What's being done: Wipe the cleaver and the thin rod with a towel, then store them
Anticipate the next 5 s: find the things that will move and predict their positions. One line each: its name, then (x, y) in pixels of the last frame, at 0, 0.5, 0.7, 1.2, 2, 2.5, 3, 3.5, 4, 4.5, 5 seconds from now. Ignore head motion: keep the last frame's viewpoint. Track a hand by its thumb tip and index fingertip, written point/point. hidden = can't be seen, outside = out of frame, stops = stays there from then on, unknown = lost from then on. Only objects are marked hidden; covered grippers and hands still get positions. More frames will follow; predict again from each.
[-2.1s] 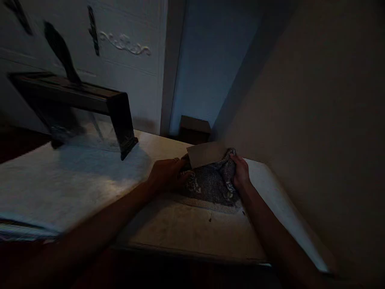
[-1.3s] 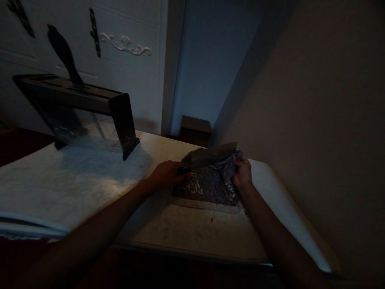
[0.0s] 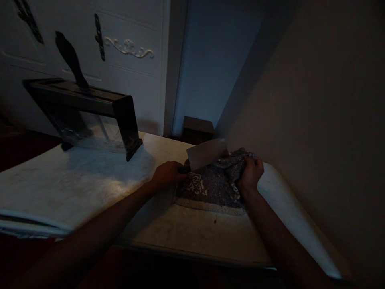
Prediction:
cleaver with black handle: (202, 155) (207, 152) (208, 153) (207, 154) (209, 155) (212, 156) (212, 155) (211, 155) (206, 157) (209, 154) (217, 153)
dark patterned towel: (214, 184) (209, 191) (208, 193) (207, 193) (206, 195) (205, 195) (205, 194) (208, 188) (209, 187) (204, 193) (206, 190)
left hand: (190, 175)/(181, 177) (192, 178)/(185, 177) (190, 179)/(186, 177) (191, 178)/(186, 177) (189, 179)/(185, 175) (189, 178)/(185, 175) (188, 178)/(184, 174) (190, 180)/(186, 175) (191, 178)/(186, 175) (191, 180)/(186, 176) (192, 182)/(188, 176)
right hand: (247, 156)/(248, 156) (204, 174)/(202, 163) (201, 177)/(196, 166) (205, 178)/(197, 171) (202, 181)/(195, 169) (204, 181)/(197, 173) (202, 180)/(195, 173) (219, 163)/(219, 160) (233, 155)/(235, 155) (199, 178)/(192, 163) (210, 166)/(209, 149)

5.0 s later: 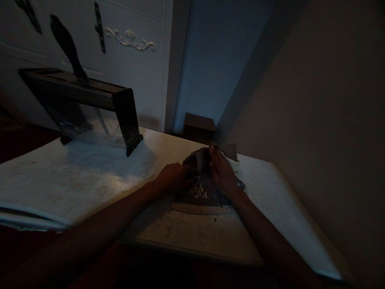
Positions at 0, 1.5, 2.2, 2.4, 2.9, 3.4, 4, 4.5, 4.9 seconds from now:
cleaver with black handle: (219, 151) (207, 158) (207, 158) (207, 157) (205, 152) (209, 156) stops
dark patterned towel: (207, 188) (212, 188) (214, 188) (213, 187) (212, 189) (214, 192) stops
left hand: (193, 179)/(189, 173) (195, 177)/(188, 176) (196, 177)/(189, 177) (196, 177)/(189, 178) (197, 173)/(187, 176) (196, 177)/(191, 174) (189, 174)/(189, 168) (185, 174)/(187, 167) (186, 171)/(181, 159)
right hand: (211, 164)/(211, 146) (234, 155)/(234, 150) (234, 155)/(233, 151) (234, 155)/(233, 151) (232, 153)/(231, 153) (238, 154)/(237, 155) unknown

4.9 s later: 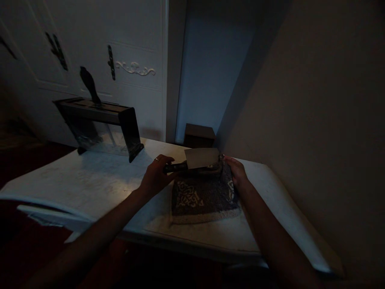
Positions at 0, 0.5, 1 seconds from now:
cleaver with black handle: (196, 159) (200, 155) (208, 148)
left hand: (178, 172)/(174, 162) (194, 163)/(187, 144) (210, 144)/(209, 132)

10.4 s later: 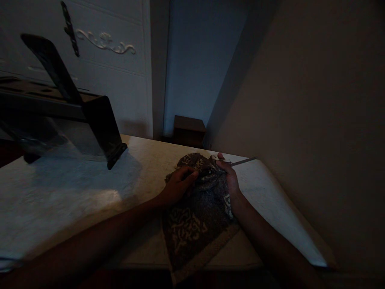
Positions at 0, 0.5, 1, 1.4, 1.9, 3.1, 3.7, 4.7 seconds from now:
dark patterned towel: (199, 210) (199, 212) (201, 210) (201, 205) (204, 202) (208, 199) (208, 198) (204, 209)
thin honing rod with black handle: (215, 167) (216, 170) (217, 168) (214, 166) (209, 162) (206, 166) (198, 166) (215, 151)
left hand: (199, 172)/(196, 178) (202, 182)/(201, 179) (201, 174)/(195, 186) (196, 174)/(196, 174) (185, 170)/(186, 168) (179, 168)/(179, 171) (177, 169)/(177, 165) (189, 169)/(186, 172)
right hand: (217, 161)/(218, 154) (214, 165)/(216, 154) (224, 159)/(222, 148) (227, 157)/(226, 148) (231, 156)/(230, 149) (234, 155)/(235, 155) (231, 154)/(232, 155) (214, 169)/(208, 163)

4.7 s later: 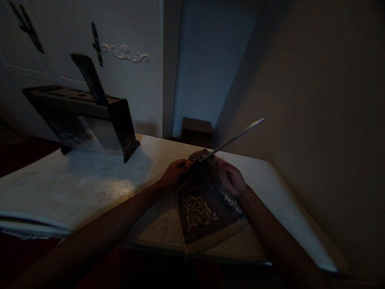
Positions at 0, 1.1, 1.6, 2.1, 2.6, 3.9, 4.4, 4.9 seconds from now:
thin honing rod with black handle: (220, 148) (229, 169) (225, 166) (227, 165) (223, 160) (226, 166) (226, 165) (228, 170)
left hand: (194, 164)/(192, 168) (201, 174)/(200, 176) (203, 179)/(199, 182) (199, 181)/(197, 175) (199, 177)/(196, 171) (199, 176)/(200, 170) (198, 173)/(202, 174) (196, 177)/(196, 172)
right hand: (218, 165)/(213, 159) (209, 172)/(204, 162) (210, 171)/(207, 162) (209, 170)/(208, 164) (209, 169)/(209, 166) (210, 170)/(208, 164) (210, 170)/(208, 163) (208, 172)/(204, 164)

